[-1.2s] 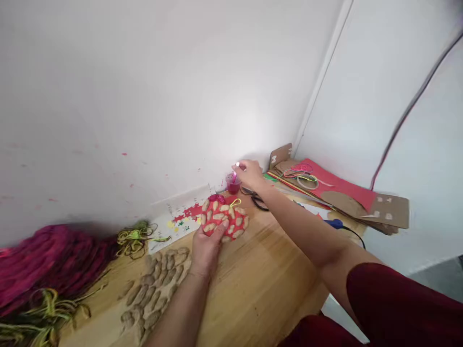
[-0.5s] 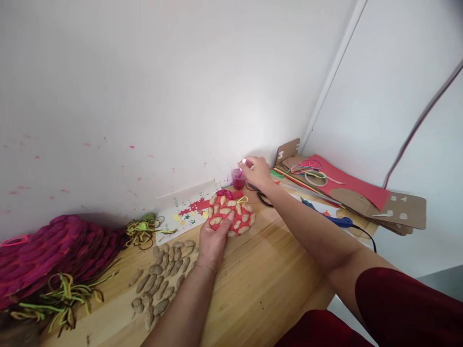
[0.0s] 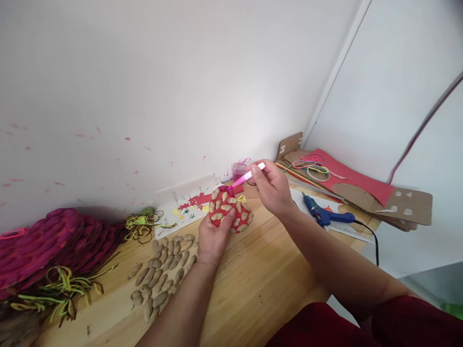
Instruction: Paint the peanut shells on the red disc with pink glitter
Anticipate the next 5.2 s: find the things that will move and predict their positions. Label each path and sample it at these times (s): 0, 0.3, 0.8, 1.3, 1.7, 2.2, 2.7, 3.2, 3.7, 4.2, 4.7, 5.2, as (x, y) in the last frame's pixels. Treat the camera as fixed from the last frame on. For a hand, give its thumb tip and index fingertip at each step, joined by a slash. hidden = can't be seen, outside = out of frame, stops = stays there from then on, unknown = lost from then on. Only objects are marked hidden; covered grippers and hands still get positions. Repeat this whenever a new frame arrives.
pink and white glitter brush: (247, 175) (245, 185) (246, 187) (245, 190) (245, 191) (246, 188) (243, 196) (246, 190) (246, 190) (240, 197) stops
right hand: (254, 164)/(249, 171) (249, 178)/(247, 180) (247, 183)/(245, 185) (245, 187)/(243, 190) (242, 189)/(242, 192) (246, 186)/(244, 188) (239, 195)/(240, 198) (244, 188)/(244, 191) (243, 190)/(244, 193) (237, 197)/(238, 200) stops

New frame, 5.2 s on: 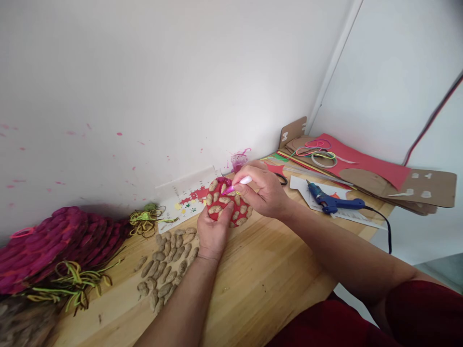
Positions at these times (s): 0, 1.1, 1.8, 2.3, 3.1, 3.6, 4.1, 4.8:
pink and white glitter brush: (238, 185) (238, 183) (238, 183) (238, 181) (244, 172) stops
right hand: (235, 184)/(236, 188) (236, 181)/(236, 184) (237, 179)/(237, 182) (238, 177)/(238, 180) (246, 166)/(246, 169) stops

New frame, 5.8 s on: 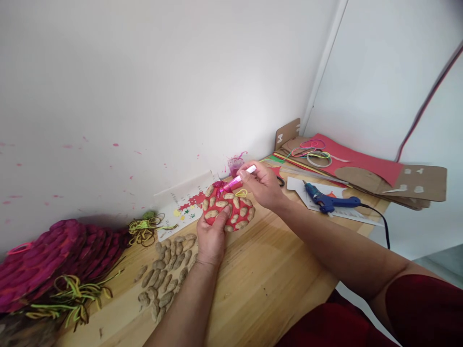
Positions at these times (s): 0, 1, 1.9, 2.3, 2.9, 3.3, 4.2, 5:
right hand: (238, 171)/(241, 173) (240, 170)/(241, 173) (239, 171)/(241, 174) (238, 174)/(239, 176) (239, 170)/(242, 174) (240, 172)/(241, 175) (236, 178)/(238, 181) (235, 179)/(237, 182)

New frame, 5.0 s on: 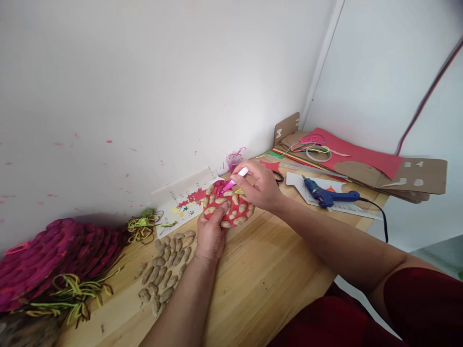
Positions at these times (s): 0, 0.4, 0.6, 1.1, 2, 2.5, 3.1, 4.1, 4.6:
pink and white glitter brush: (234, 181) (234, 182) (236, 180) (237, 179) (235, 180) (236, 179) (238, 177) (240, 177) (243, 174)
left hand: (229, 202)/(222, 193) (232, 203)/(226, 197) (232, 203)/(225, 197) (233, 202)/(225, 197) (231, 203)/(224, 203) (231, 203)/(224, 203) (231, 204)/(224, 204) (235, 205)/(228, 201) (235, 206)/(230, 202)
right hand: (232, 175)/(235, 178) (231, 178)/(234, 181) (235, 173)/(236, 177) (235, 173)/(237, 177) (235, 172)/(237, 176) (236, 172)/(237, 175) (236, 170)/(239, 174) (238, 169)/(241, 174) (241, 169)/(242, 174)

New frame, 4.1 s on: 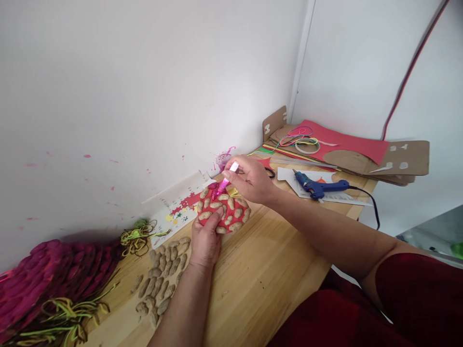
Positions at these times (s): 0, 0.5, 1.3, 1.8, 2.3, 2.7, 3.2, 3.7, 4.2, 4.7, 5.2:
pink and white glitter brush: (227, 179) (229, 176) (227, 178) (229, 176) (230, 147) (226, 157) (226, 153) (230, 149) (225, 177) (227, 179) (224, 187)
right hand: (223, 171)/(228, 176) (226, 172)/(228, 176) (223, 177)/(226, 180) (226, 171)/(228, 175) (226, 143)/(229, 148) (221, 155)/(226, 158) (222, 150)/(226, 153) (227, 148)/(229, 151) (225, 170)/(225, 172) (228, 177)/(226, 177) (225, 186)/(221, 186)

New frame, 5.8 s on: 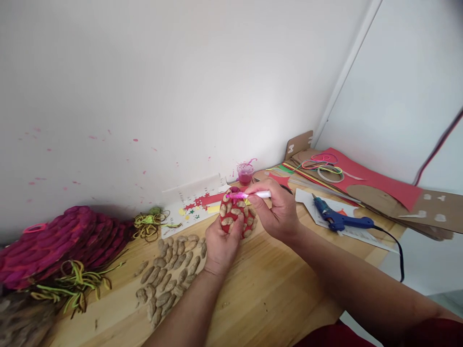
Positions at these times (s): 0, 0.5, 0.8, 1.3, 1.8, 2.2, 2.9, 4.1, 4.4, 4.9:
pink and white glitter brush: (250, 195) (249, 195) (251, 193) (254, 193) (254, 198) (255, 198) (256, 199) (262, 193) (264, 190) (265, 188)
right hand: (250, 194)/(247, 194) (250, 194)/(247, 195) (253, 192)/(250, 192) (254, 192)/(252, 194) (255, 197)/(252, 200) (256, 197)/(253, 199) (256, 200)/(254, 201) (264, 191)/(261, 194) (266, 188)/(263, 192) (265, 187)/(263, 190)

